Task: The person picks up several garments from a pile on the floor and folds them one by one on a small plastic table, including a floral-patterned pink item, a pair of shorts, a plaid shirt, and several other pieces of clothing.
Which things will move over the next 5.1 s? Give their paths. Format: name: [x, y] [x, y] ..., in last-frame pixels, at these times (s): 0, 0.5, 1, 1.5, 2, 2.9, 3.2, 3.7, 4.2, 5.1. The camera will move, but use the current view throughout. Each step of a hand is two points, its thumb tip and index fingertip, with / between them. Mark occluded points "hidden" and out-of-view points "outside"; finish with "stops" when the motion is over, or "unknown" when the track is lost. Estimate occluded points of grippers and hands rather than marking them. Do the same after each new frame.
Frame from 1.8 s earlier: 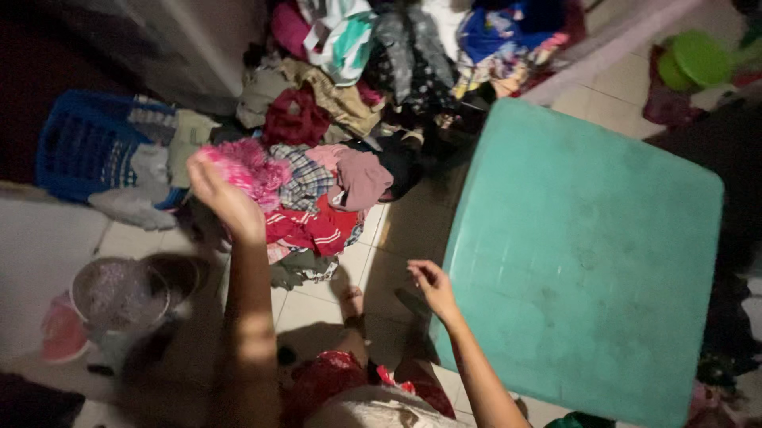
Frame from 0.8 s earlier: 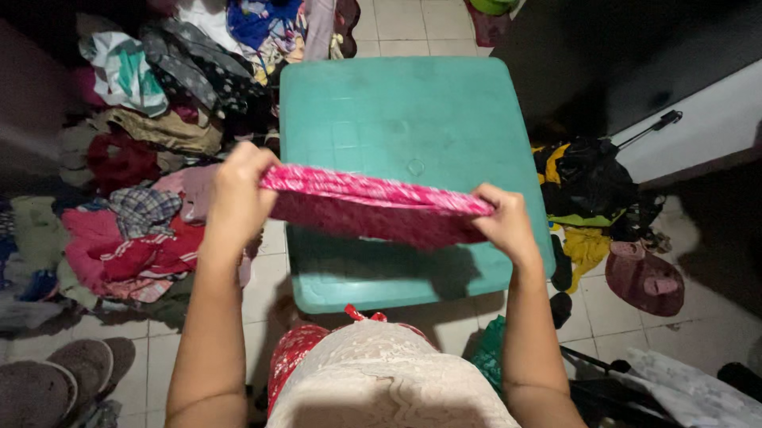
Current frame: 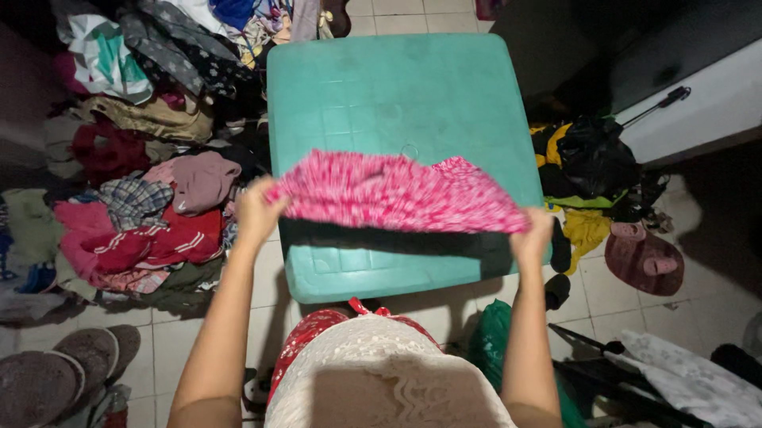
pink floral garment: [395, 194] [393, 216] [393, 219] [375, 221] [392, 207] [400, 237] [400, 203] [403, 154] [386, 150] [374, 146]
left hand: [288, 198]/[277, 186] [291, 273]/[293, 262] [357, 232]/[356, 216] [383, 249]/[373, 250] [367, 208]/[378, 179] [300, 248]/[315, 218] [327, 204]/[339, 206] [263, 116]/[278, 108] [310, 209]/[318, 203] [290, 206]/[298, 205]
right hand: [518, 216]/[523, 209] [490, 250]/[491, 244] [409, 253]/[404, 247] [420, 249]/[422, 240] [426, 223]/[424, 221] [516, 190]/[502, 188] [486, 186]/[475, 185] [577, 113]/[565, 107] [531, 195]/[529, 205] [446, 164]/[448, 165]

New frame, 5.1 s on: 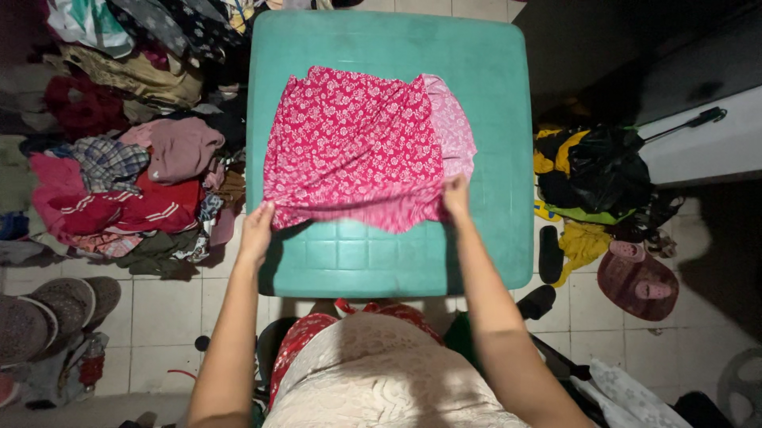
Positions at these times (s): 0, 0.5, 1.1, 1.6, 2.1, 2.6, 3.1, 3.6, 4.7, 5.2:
pink floral garment: [368, 147] [373, 157] [437, 196] [444, 222] [407, 108] [381, 191] [384, 202] [397, 210] [396, 213] [371, 207]
left hand: [270, 204]/[279, 202] [282, 200]/[276, 189] [283, 214]/[283, 208] [260, 203]/[266, 195] [181, 102]/[186, 91] [256, 244]/[260, 237] [260, 256]/[259, 251] [432, 147]/[426, 137] [485, 134]/[482, 136] [407, 135]/[403, 127]
right hand: [444, 173]/[446, 174] [475, 235]/[474, 223] [629, 253]/[631, 251] [637, 211]/[638, 207] [688, 130]/[688, 138] [517, 260]/[526, 263] [501, 276]/[515, 278] [500, 279]/[501, 281] [523, 288]/[523, 295] [421, 300]/[417, 296]

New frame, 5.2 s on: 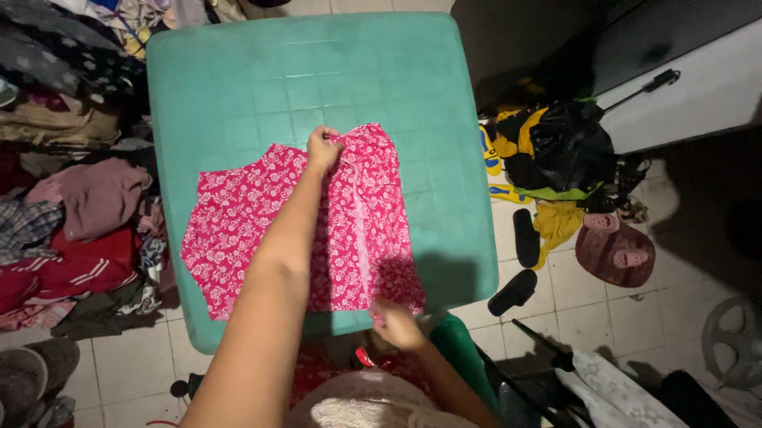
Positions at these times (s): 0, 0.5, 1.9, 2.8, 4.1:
pink floral garment: [312, 228] [307, 223] [282, 236] [288, 212] [291, 214]
left hand: [342, 143]/[336, 135] [329, 129]/[330, 121] [244, 324]/[235, 301] [218, 261]/[214, 258] [203, 287]/[198, 283]
right hand: [379, 320]/[374, 316] [363, 329]/[361, 324] [382, 317]/[373, 296] [370, 234]/[375, 226] [383, 253]/[389, 246]

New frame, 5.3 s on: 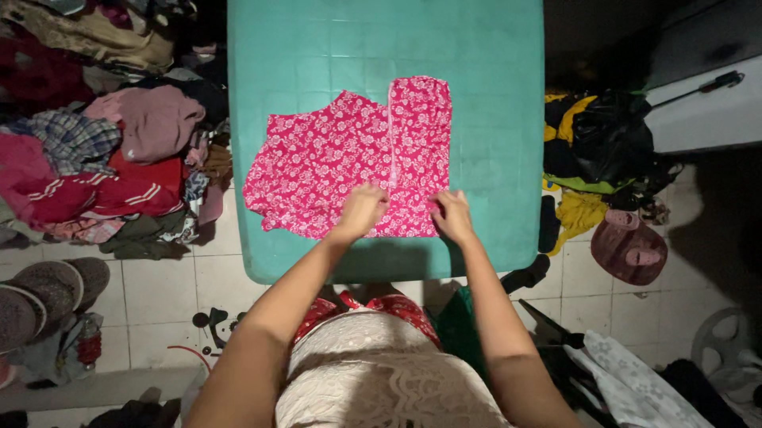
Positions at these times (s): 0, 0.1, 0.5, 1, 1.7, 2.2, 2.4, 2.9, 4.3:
pink floral garment: [354, 163] [353, 163] [347, 163] [353, 170] [347, 169] [343, 183] [340, 180] [343, 176] [347, 177]
left hand: [384, 209]/[382, 200] [396, 215]/[393, 197] [321, 227]/[315, 210] [274, 175]/[263, 162] [343, 94]/[343, 89] [326, 182]/[330, 174] [296, 142]/[289, 139] [280, 113]/[273, 115] [254, 149]/[260, 146]
right hand: [433, 209]/[432, 201] [431, 212]/[431, 201] [429, 209]/[435, 208] [438, 157]/[446, 155] [433, 107]/[437, 100] [436, 188]/[433, 183] [428, 176]/[429, 168] [404, 169]/[405, 158] [416, 174]/[418, 166]

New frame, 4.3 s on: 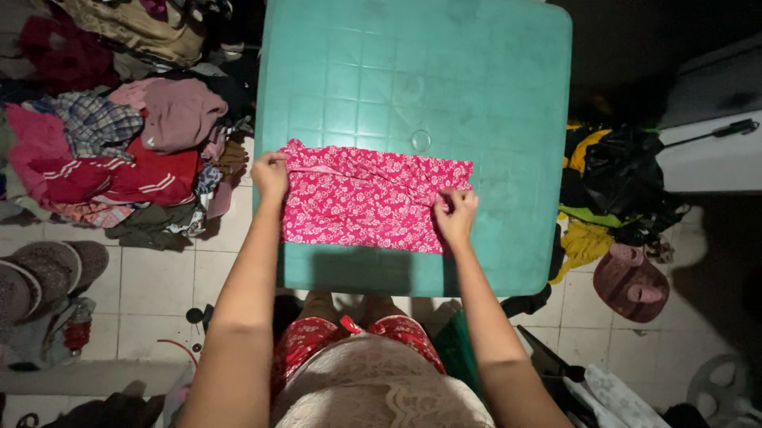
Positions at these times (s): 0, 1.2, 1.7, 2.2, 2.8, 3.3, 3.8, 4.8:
pink floral garment: [369, 199] [360, 201] [353, 200] [357, 203] [359, 203] [366, 204] [371, 205] [365, 200]
left hand: [279, 161]/[285, 159] [414, 214]/[410, 213] [385, 177]/[384, 180] [305, 167]/[305, 174] [287, 168]/[287, 173] [391, 184]/[391, 158] [299, 168]/[299, 158] [282, 149]/[274, 155]
right hand: [439, 202]/[442, 195] [460, 210]/[462, 209] [462, 217]/[463, 213] [461, 203]/[466, 204] [463, 197]/[464, 195] [389, 185]/[392, 162] [439, 180]/[451, 159] [460, 176]/[469, 176]

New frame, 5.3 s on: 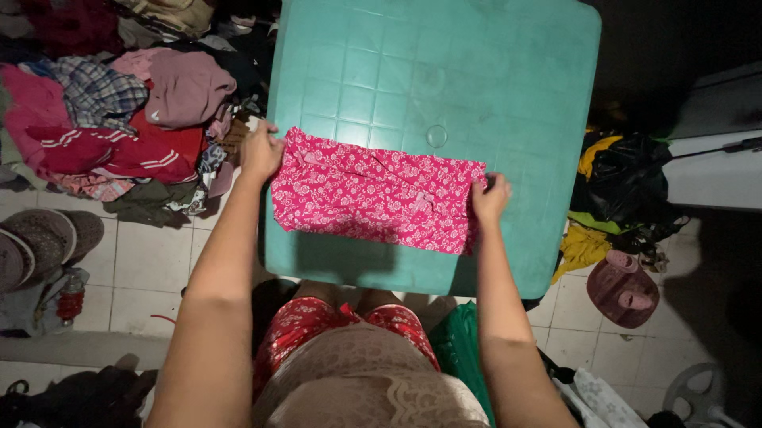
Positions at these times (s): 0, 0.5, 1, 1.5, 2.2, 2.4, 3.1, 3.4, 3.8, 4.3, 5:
pink floral garment: [377, 194] [386, 198] [386, 204] [379, 201] [370, 195] [368, 195] [369, 200] [370, 200] [373, 202] [371, 203] [339, 200]
left hand: [282, 141]/[274, 131] [301, 221]/[294, 216] [300, 217]/[297, 204] [472, 267]/[478, 259] [420, 220]/[419, 209] [430, 216]/[423, 201] [403, 203]/[399, 195] [391, 185]/[393, 181] [382, 202]/[385, 196] [460, 280]/[471, 263] [389, 235]/[387, 231]
right hand: [477, 179]/[488, 175] [426, 231]/[427, 222] [460, 231]/[470, 223] [483, 212]/[490, 211] [472, 221]/[476, 220] [469, 217]/[474, 220] [473, 216]/[482, 214] [469, 214]/[473, 210] [471, 219]/[474, 218] [471, 185]/[481, 166] [392, 166]/[393, 165]

